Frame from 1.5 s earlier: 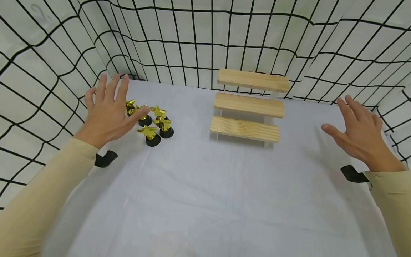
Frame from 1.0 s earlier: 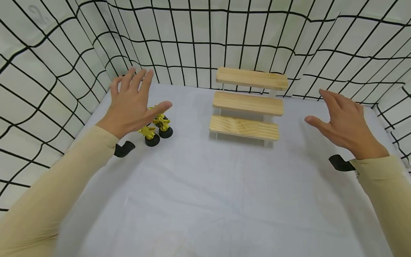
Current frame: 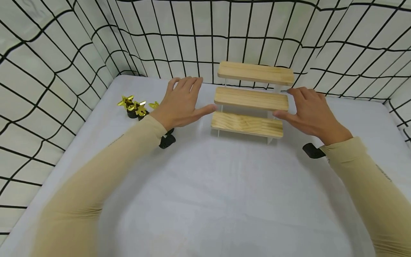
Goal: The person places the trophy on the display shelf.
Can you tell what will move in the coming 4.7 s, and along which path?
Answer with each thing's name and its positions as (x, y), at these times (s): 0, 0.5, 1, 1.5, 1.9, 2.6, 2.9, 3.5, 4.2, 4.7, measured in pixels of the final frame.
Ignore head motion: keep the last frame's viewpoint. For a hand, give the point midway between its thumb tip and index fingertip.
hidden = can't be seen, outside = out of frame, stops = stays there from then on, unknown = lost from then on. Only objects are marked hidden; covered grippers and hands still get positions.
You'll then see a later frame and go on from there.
three-tier wooden display shelf: (251, 101) (251, 101) (252, 100) (252, 101) (251, 105) (248, 116) (247, 122) stops
left hand: (200, 92) (214, 97) (222, 99) (220, 101) (218, 106) (214, 119) (212, 123) (206, 117) (154, 91) (120, 83)
right hand: (272, 103) (266, 106) (265, 108) (266, 108) (266, 112) (263, 124) (262, 129) stops

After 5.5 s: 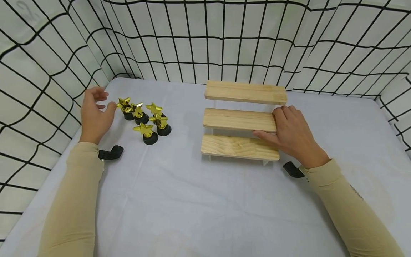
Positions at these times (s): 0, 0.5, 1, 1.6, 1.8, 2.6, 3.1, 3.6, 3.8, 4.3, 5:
gold star trophy with black base: (127, 109) (127, 109) (127, 108) (125, 108) (124, 107) (125, 107) (124, 107) (124, 110) (124, 109) (122, 107) (111, 103)
left hand: (103, 95) (113, 103) (120, 107) (120, 107) (120, 107) (119, 108) (118, 107) (119, 109) (119, 109) (117, 107) (107, 102)

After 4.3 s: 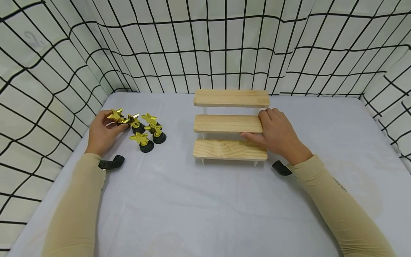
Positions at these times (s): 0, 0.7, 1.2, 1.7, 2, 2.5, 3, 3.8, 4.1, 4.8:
gold star trophy with black base: (119, 118) (108, 113) (106, 107) (115, 101) (122, 102) (136, 103) (154, 108) (187, 122) (198, 127) (216, 134)
left hand: (115, 118) (106, 114) (103, 107) (112, 101) (118, 103) (132, 105) (151, 112) (182, 125) (192, 129) (211, 136)

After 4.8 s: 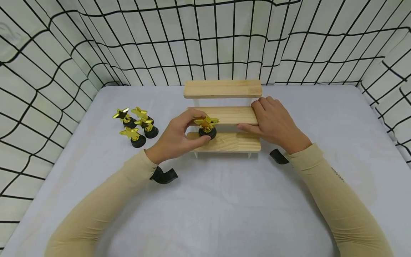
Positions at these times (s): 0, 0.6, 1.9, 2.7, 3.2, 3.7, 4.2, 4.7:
gold star trophy with black base: (207, 128) (224, 137) (241, 139) stops
left hand: (201, 130) (217, 139) (235, 139) (237, 137) (236, 137) (224, 135) (193, 124) (169, 112)

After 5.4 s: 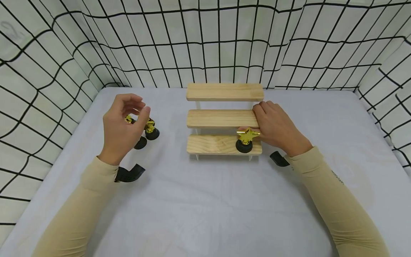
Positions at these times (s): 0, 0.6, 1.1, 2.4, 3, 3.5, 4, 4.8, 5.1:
gold star trophy with black base: (130, 121) (130, 121) (130, 121) (130, 121) (127, 119) (127, 119) (126, 119) (124, 118) (119, 118)
left hand: (138, 104) (115, 101) (110, 100) (118, 116) (122, 120) (123, 121) (123, 121) (119, 117) (115, 117)

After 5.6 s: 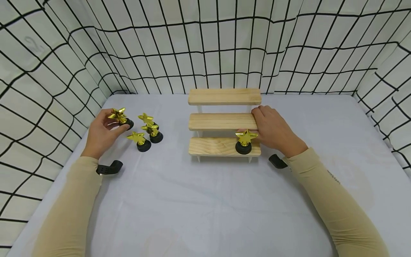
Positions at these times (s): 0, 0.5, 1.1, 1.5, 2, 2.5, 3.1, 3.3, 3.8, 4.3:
gold star trophy with black base: (122, 119) (120, 116) (125, 112) (134, 113) (144, 115) (160, 120) (173, 128) (179, 133) (189, 140) (196, 143)
left hand: (117, 119) (116, 117) (120, 114) (128, 115) (139, 117) (155, 122) (167, 131) (173, 135) (183, 141) (191, 144)

